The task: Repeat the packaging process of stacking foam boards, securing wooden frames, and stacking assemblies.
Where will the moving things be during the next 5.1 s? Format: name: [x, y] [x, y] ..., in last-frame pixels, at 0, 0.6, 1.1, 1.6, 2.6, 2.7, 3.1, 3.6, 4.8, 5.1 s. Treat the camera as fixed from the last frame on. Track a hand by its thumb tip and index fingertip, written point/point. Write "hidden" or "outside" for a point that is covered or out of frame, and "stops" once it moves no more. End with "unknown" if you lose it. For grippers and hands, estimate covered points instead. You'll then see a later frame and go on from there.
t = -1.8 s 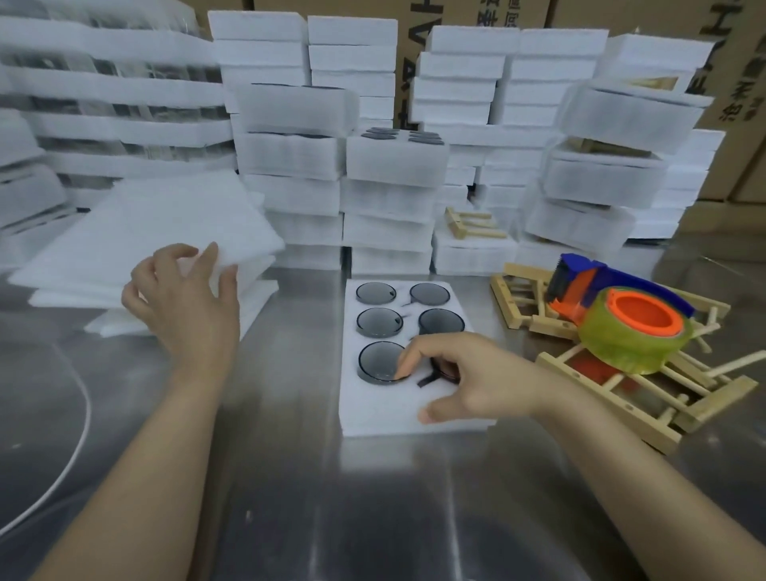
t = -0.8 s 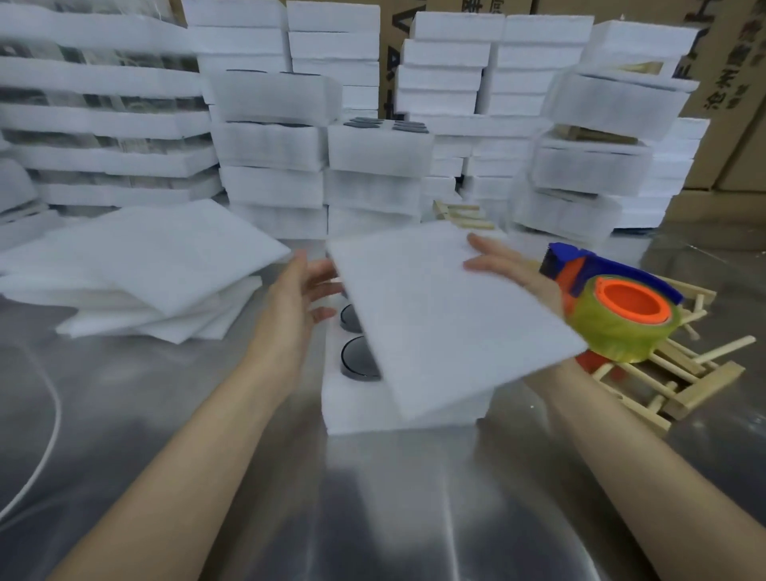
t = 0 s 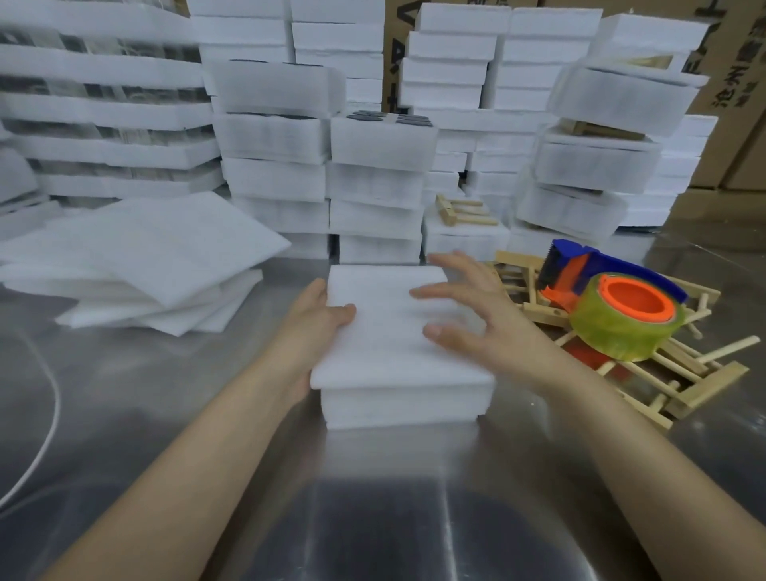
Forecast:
wooden three-peg rack: [509, 283] [509, 283] [509, 283] [509, 283] [509, 283] [509, 283] [509, 283] [509, 283] [471, 289] [490, 198]
left hand: [352, 308]/[357, 302] [367, 303]/[364, 291] [370, 301]/[361, 280] [369, 305]/[355, 285] [397, 398]/[396, 295] [400, 364]/[398, 295] [373, 308]/[369, 284] [366, 311]/[368, 293] stops
right hand: [420, 323]/[406, 289] [423, 386]/[386, 333] [414, 381]/[380, 338] [382, 384]/[359, 322] [389, 378]/[360, 327] [387, 377]/[360, 327] [388, 362]/[362, 327] [442, 312]/[446, 283] [464, 326]/[449, 333] [487, 249]/[470, 230]

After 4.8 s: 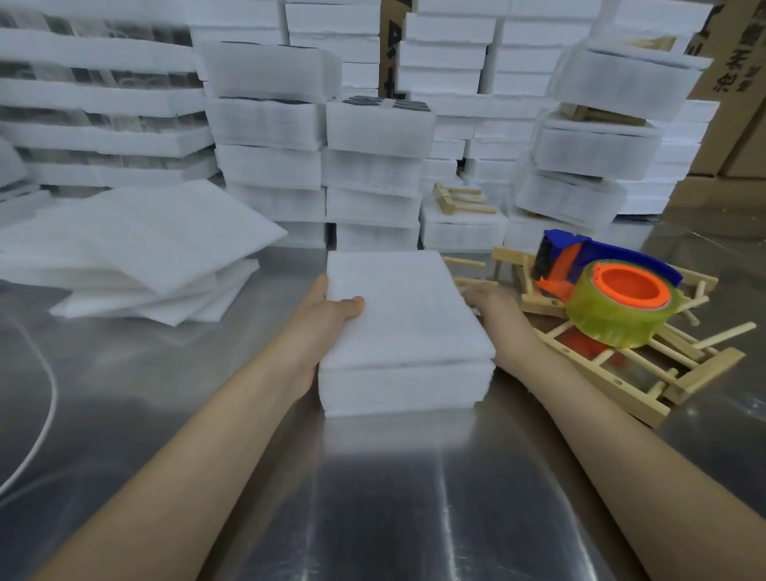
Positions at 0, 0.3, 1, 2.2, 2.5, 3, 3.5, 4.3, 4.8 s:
wooden three-peg rack: [469, 276] [491, 179] [386, 292] [399, 291] stops
blue and orange tape dispenser: [615, 287] [615, 287] [615, 287] [615, 287] [615, 287] [606, 288] [573, 201] [511, 233] [558, 236]
left hand: [361, 300]/[359, 277] [361, 300]/[361, 277] [355, 284]/[343, 259] [357, 290]/[354, 288] [343, 268]/[353, 281] [337, 272]/[362, 292] [307, 230]/[335, 236] [395, 239]/[415, 243] [223, 202]/[220, 215]
right hand: [461, 314]/[447, 321] [485, 235]/[468, 216] [396, 320]/[363, 297] [446, 294]/[433, 267] [466, 283]/[450, 267] [642, 284]/[658, 303] [617, 211]/[613, 195] [549, 270]/[532, 203] [582, 258]/[625, 181]

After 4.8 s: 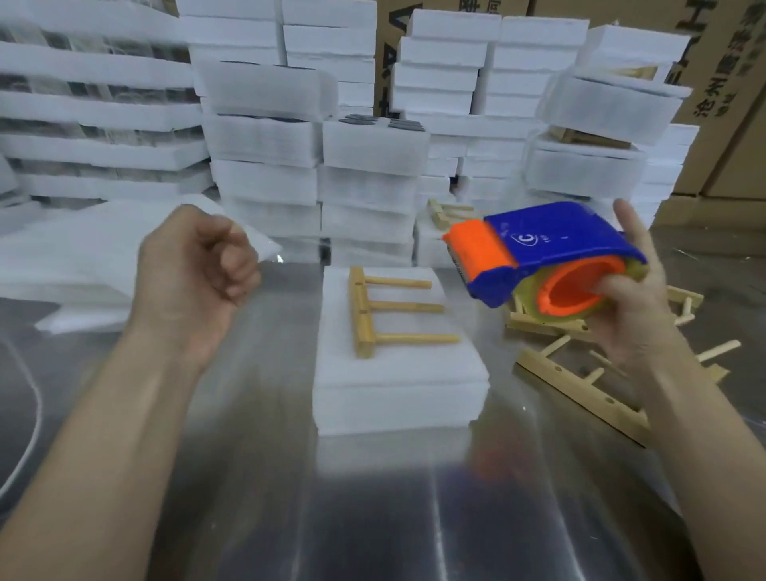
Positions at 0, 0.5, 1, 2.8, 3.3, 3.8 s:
blue and orange tape dispenser: [551, 258] [539, 261] [533, 270] hidden [527, 295] [574, 296]
left hand: [219, 221]/[216, 234] [247, 227]/[258, 270] [260, 241]/[267, 263] [312, 339]/[303, 315] [418, 290]/[400, 262] [421, 289]/[398, 261]
right hand: [573, 277]/[613, 203] [558, 260]/[606, 206] [549, 271]/[591, 219] unknown

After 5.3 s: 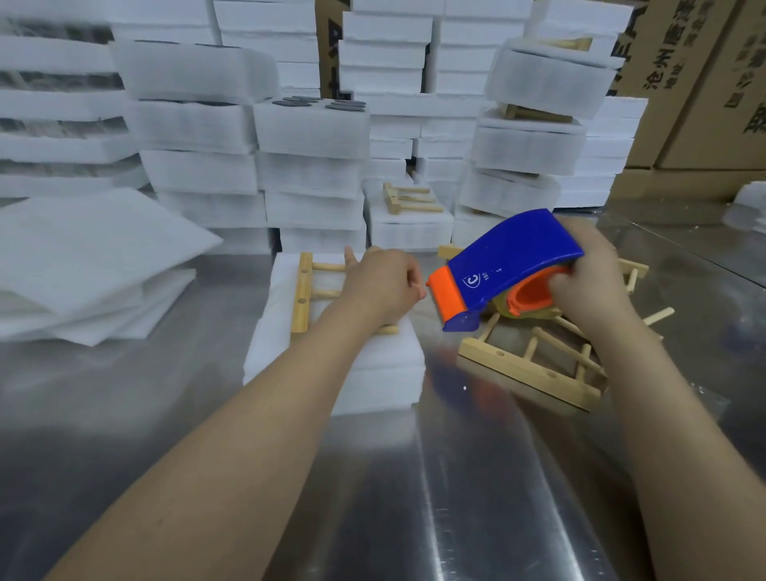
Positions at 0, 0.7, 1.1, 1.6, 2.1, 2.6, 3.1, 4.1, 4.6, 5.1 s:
white foam tray with glass cups: [353, 381] [353, 381] [353, 381] [353, 381] [353, 381] [353, 381] [353, 381] [359, 339] [362, 343] [349, 326]
white foam sheet: [335, 314] [335, 314] [335, 314] [335, 314] [335, 314] [335, 314] [335, 314] [351, 294] [354, 293] [338, 279]
wooden three-peg rack: [326, 296] [326, 296] [326, 296] [326, 296] [326, 296] [326, 296] [326, 296] [342, 279] [344, 273] [325, 261]
blue and orange tape dispenser: [512, 268] [522, 253] [561, 259] [542, 280] stops
left hand: [422, 277]/[416, 284] [411, 267]/[418, 276] [405, 274]/[418, 282] [402, 279]/[414, 279] [410, 283]/[408, 278] [412, 275]/[385, 241] [254, 217]/[277, 189] [266, 271]/[304, 298] [259, 278]/[324, 302] [272, 297]/[293, 290]
right hand: [542, 268]/[539, 224] [536, 260]/[563, 210] [571, 260]/[581, 272] [593, 248]/[627, 217] [421, 297]/[435, 270] [410, 302]/[406, 310] [414, 312]/[399, 309] [414, 268]/[396, 271] [406, 300]/[403, 327] [413, 271]/[382, 281]

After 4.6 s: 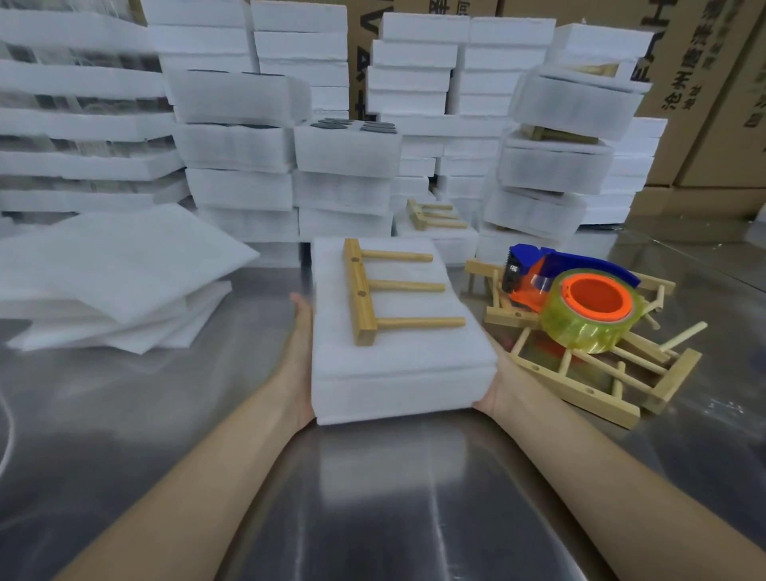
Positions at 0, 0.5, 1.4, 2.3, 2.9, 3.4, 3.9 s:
white foam tray with glass cups: [399, 356] [383, 338] [398, 316] [390, 327] [389, 346] [418, 277] [472, 205]
white foam sheet: [395, 307] [377, 293] [402, 263] [386, 301] [387, 299] [418, 244] [431, 196]
wooden three-peg rack: [388, 287] [367, 276] [410, 250] [384, 273] [382, 269] [410, 209] [429, 177]
left hand: [300, 291]/[363, 315] [311, 310]/[329, 303] [271, 257]/[324, 260] [297, 266]/[353, 267] [301, 271]/[377, 294] [367, 308]/[372, 283] [386, 322]/[392, 309]
right hand: [441, 314]/[443, 341] [449, 286]/[418, 295] [521, 241]/[467, 259] [442, 287]/[431, 269] [451, 277]/[422, 278] [466, 290]/[480, 274] [443, 240]/[505, 242]

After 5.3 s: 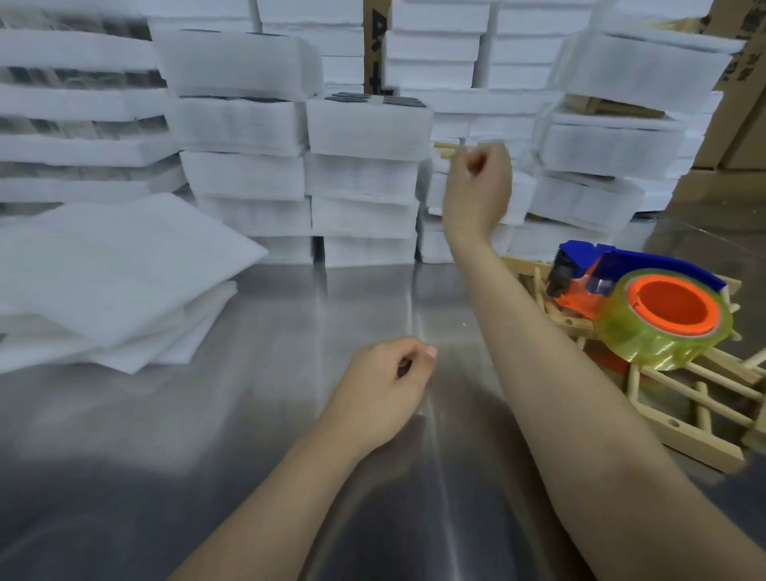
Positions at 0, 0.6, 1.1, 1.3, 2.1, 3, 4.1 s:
white foam tray with glass cups: [370, 127] [365, 127] [381, 112] [380, 98] [403, 411] stops
white foam sheet: [129, 261] [129, 261] [129, 261] [129, 261] [345, 220] [394, 310] [395, 329]
left hand: [428, 347]/[431, 370] [428, 343]/[434, 366] [396, 332]/[406, 329] [262, 298]/[247, 299] [297, 282]/[293, 267] [311, 281]/[319, 282] [335, 350]/[360, 317]
right hand: [467, 150]/[465, 165] [394, 152]/[382, 105] [401, 134]/[413, 90] [387, 137]/[424, 77] [505, 293]/[479, 302] [486, 302]/[469, 287] [445, 337]/[432, 312]

